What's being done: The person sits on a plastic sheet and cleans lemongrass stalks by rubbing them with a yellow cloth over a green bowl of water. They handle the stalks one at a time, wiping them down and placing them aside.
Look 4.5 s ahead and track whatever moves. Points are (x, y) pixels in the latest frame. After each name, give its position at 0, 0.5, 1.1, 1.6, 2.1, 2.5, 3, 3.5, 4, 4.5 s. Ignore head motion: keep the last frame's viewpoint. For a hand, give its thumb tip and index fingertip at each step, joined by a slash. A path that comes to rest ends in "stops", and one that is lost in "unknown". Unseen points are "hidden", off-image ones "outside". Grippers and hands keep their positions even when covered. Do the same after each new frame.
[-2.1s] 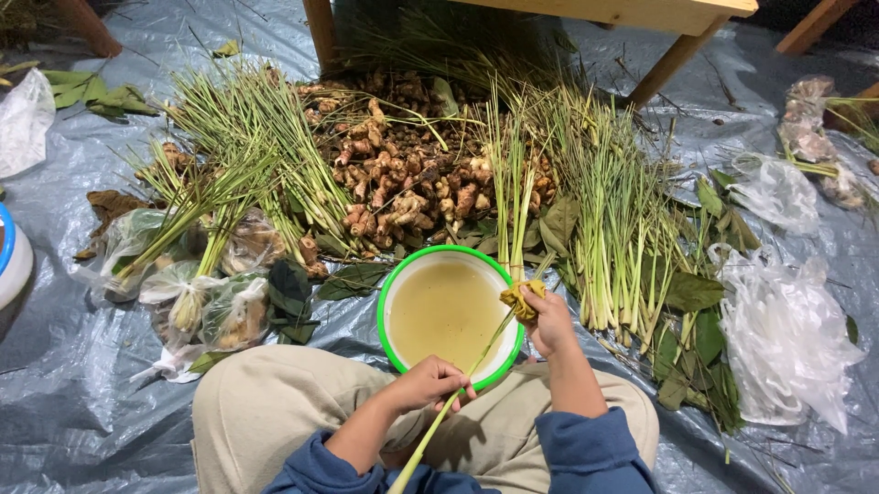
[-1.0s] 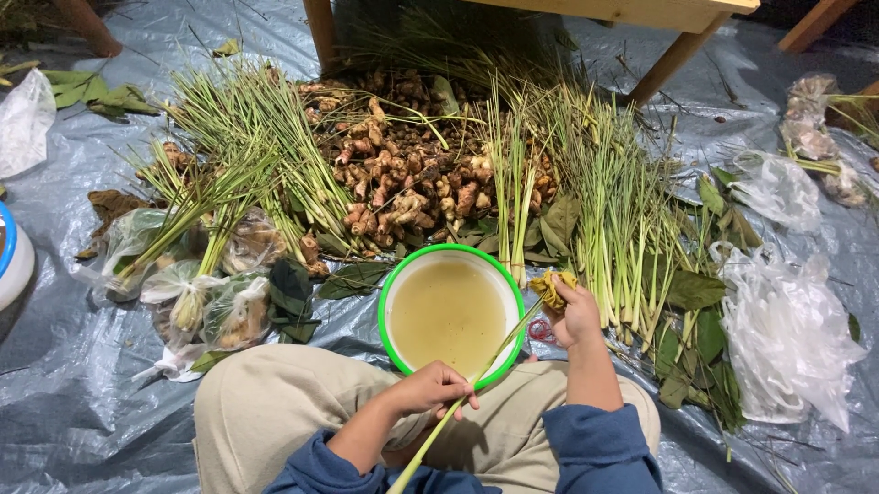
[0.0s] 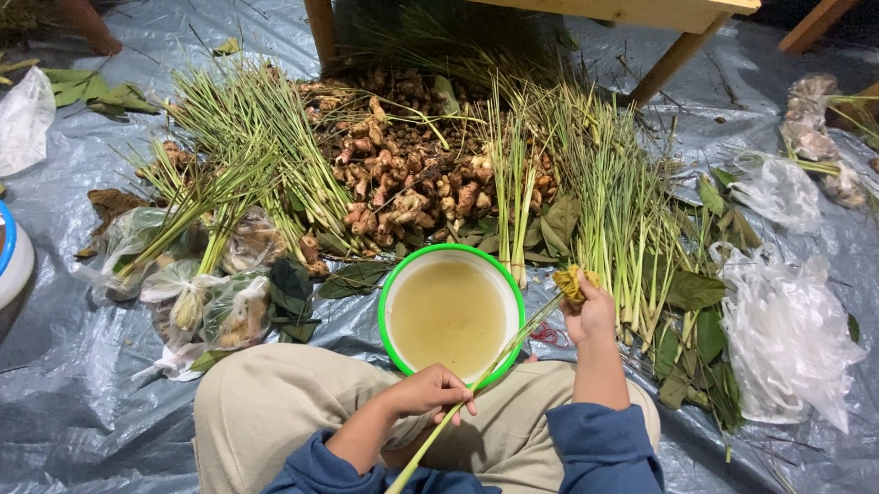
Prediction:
yellow cloth: (573, 283) (579, 282) (461, 331) (466, 325) (456, 330) (462, 328) (476, 315) (468, 315) (456, 328) (469, 320)
lemongrass stalk: (464, 397) (414, 331) (429, 363) (443, 362) (445, 356) (448, 355) (456, 349) (455, 346) (450, 349) (449, 358)
left hand: (474, 394)/(474, 414) (423, 326)/(435, 333) (443, 346)/(447, 342) (454, 355)/(456, 347) (451, 353)/(434, 334) (455, 350)/(441, 329) (457, 351)/(450, 319) (455, 349)/(442, 306) (450, 347)/(443, 305) (455, 356)/(456, 318)
right hand: (579, 273)/(571, 275) (600, 270)/(588, 279) (467, 316)/(454, 325) (460, 322)/(458, 321) (452, 334)/(458, 343) (454, 323)/(454, 328) (468, 307)/(467, 310) (464, 308)/(459, 312) (447, 336)/(452, 338) (459, 320)/(463, 325)

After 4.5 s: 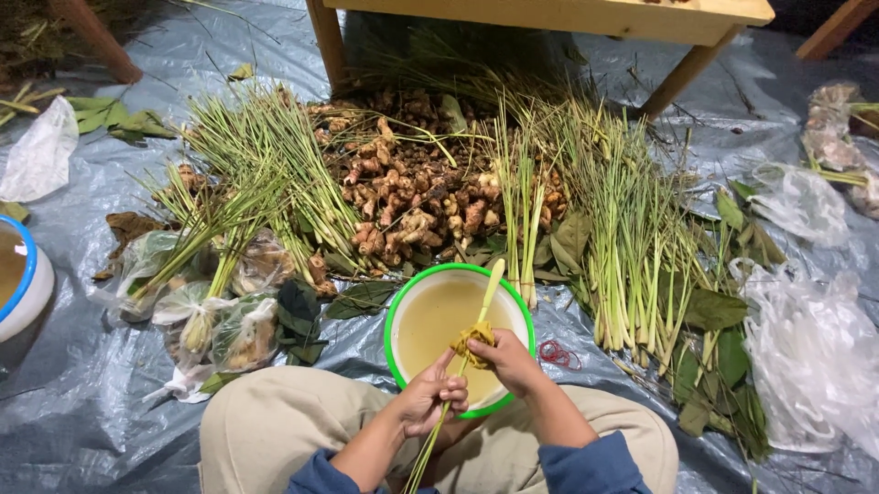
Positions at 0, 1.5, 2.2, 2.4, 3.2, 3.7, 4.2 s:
yellow cloth: (475, 343) (458, 358) (471, 351) (475, 342) (493, 332) (511, 323) (504, 321)
lemongrass stalk: (455, 383) (430, 400) (442, 401) (444, 401) (452, 403) (457, 405) (450, 406)
left hand: (461, 381)/(463, 341) (455, 372)/(454, 389) (463, 380)/(464, 391) (465, 384)/(465, 398) (473, 396)/(471, 408) (479, 400)/(475, 413) (464, 385)/(467, 406)
right hand: (465, 344)/(469, 348) (451, 361)/(453, 366) (462, 343)/(460, 348) (474, 337)/(469, 338) (492, 323)/(490, 321) (512, 311)/(510, 310) (509, 312)/(498, 317)

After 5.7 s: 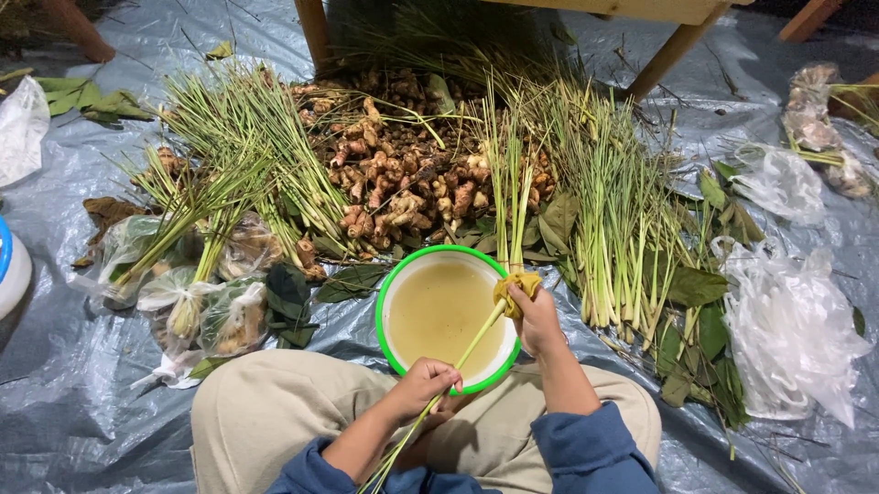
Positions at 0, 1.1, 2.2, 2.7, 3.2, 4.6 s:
yellow cloth: (515, 291) (509, 294) (510, 292) (522, 298) (511, 293) (475, 321)
left hand: (462, 374)/(459, 393) (467, 378)/(466, 394) (462, 370)/(466, 391) (468, 380)/(473, 408) (460, 370)/(464, 399) (447, 346)/(451, 372)
right hand: (511, 287)/(510, 279) (499, 291)/(500, 289) (512, 285)/(508, 282) (530, 282)/(524, 298) (522, 284)/(516, 289) (472, 308)/(468, 309)

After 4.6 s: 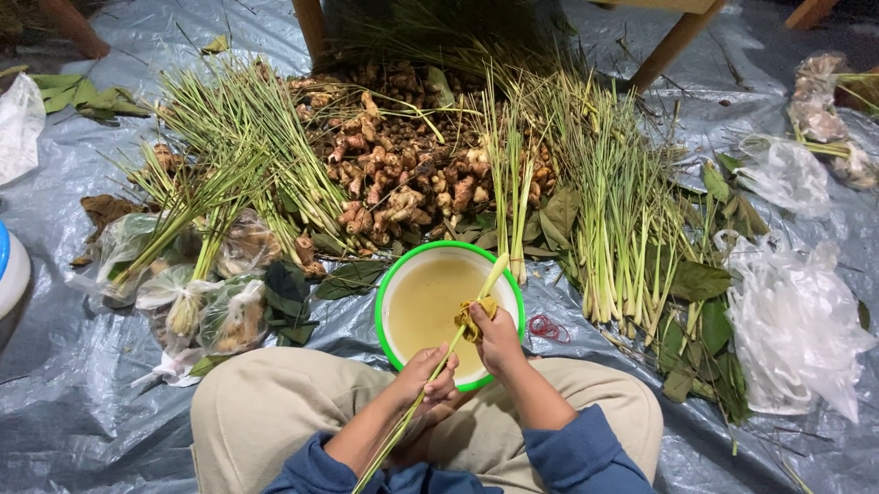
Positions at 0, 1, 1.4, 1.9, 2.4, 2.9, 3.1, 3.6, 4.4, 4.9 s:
yellow cloth: (475, 317) (461, 328) (477, 314) (475, 303) (486, 297) (503, 291) (510, 288) (522, 281) (538, 282) (535, 277)
lemongrass stalk: (437, 370) (437, 365) (445, 367) (446, 368) (451, 368) (457, 369) (459, 371) (462, 375) (462, 381) (451, 379)
left hand: (447, 343)/(452, 369) (446, 347)/(439, 367) (452, 356)/(444, 375) (449, 357)/(445, 377) (452, 359)/(448, 382) (458, 363)/(454, 383) (462, 364)/(456, 385) (463, 366)/(459, 387) (474, 380)/(474, 396) (460, 371)/(467, 384)
right hand: (472, 304)/(469, 305) (453, 319)/(452, 325) (475, 302)/(473, 301) (487, 297)/(476, 290) (488, 294)/(486, 285) (508, 283)/(502, 284) (516, 280)/(508, 283) (530, 274)/(523, 279) (549, 272)/(547, 285) (543, 268)/(532, 270)

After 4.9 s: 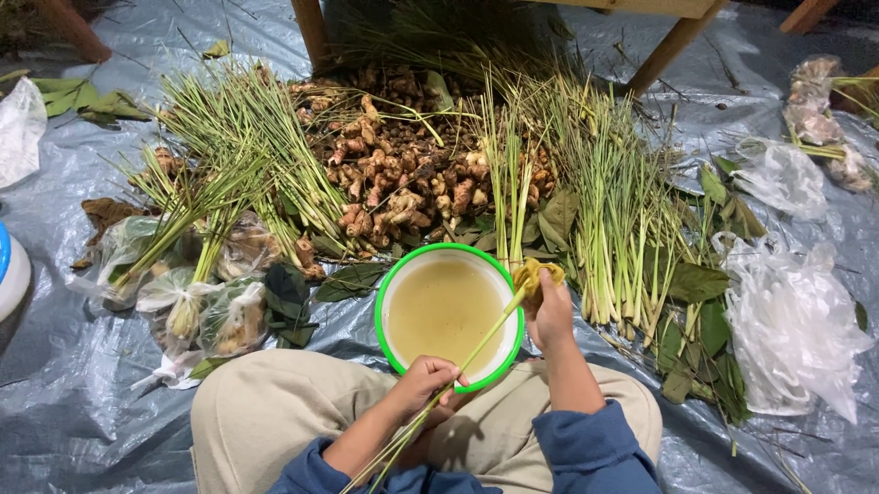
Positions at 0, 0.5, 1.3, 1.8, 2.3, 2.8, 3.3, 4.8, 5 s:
yellow cloth: (534, 279) (531, 282) (529, 281) (536, 287) (539, 282) (504, 298) (459, 322) (466, 320) (467, 319)
lemongrass stalk: (450, 380) (452, 383) (456, 385) (460, 390) (448, 387) (362, 330) (345, 407) (360, 423) (370, 414)
left hand: (460, 372)/(466, 385) (465, 379)/(451, 390) (463, 387)/(451, 390) (469, 394)/(455, 394) (447, 353)/(457, 367) (457, 362)/(457, 330) (436, 343)/(440, 332) (441, 348)/(445, 335) (435, 343)/(442, 335)
right hand: (542, 270)/(530, 271) (527, 277)/(525, 285) (525, 280)/(527, 277) (540, 275)/(547, 286) (558, 270)/(542, 275) (510, 283)/(493, 284) (447, 329)/(448, 321) (458, 315)/(456, 317) (461, 309)/(461, 319)

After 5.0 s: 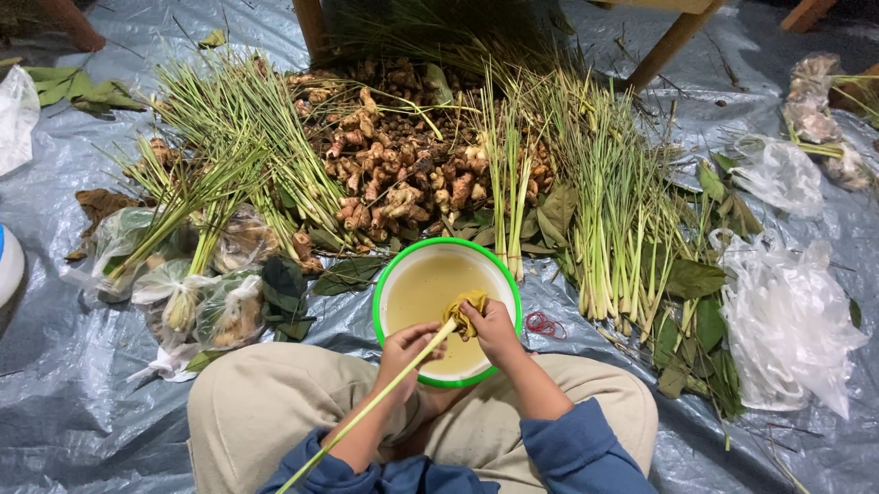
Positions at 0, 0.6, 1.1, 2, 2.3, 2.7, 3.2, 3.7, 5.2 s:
yellow cloth: (466, 312) (461, 316) (466, 314) (485, 311) (601, 269) (622, 263) (604, 261) (569, 257) (555, 255)
lemongrass stalk: (368, 406) (369, 410) (360, 410) (592, 116) (569, 120) (584, 183) (591, 187) (628, 177) (628, 177)
left hand: (433, 335)/(440, 328) (432, 335)/(435, 348) (431, 332)/(431, 354) (504, 247)/(505, 247) (539, 251)/(532, 230) (550, 272)/(542, 251) (544, 268)/(538, 253) (556, 263)/(547, 253) (582, 307)/(596, 297)
right hand: (460, 302)/(459, 312) (460, 302)/(451, 316) (455, 305)/(455, 315) (490, 319)/(494, 318) (589, 263)/(587, 277) (618, 251)/(614, 262) (598, 252)/(596, 263) (555, 253)/(560, 271) (554, 243)/(551, 258)

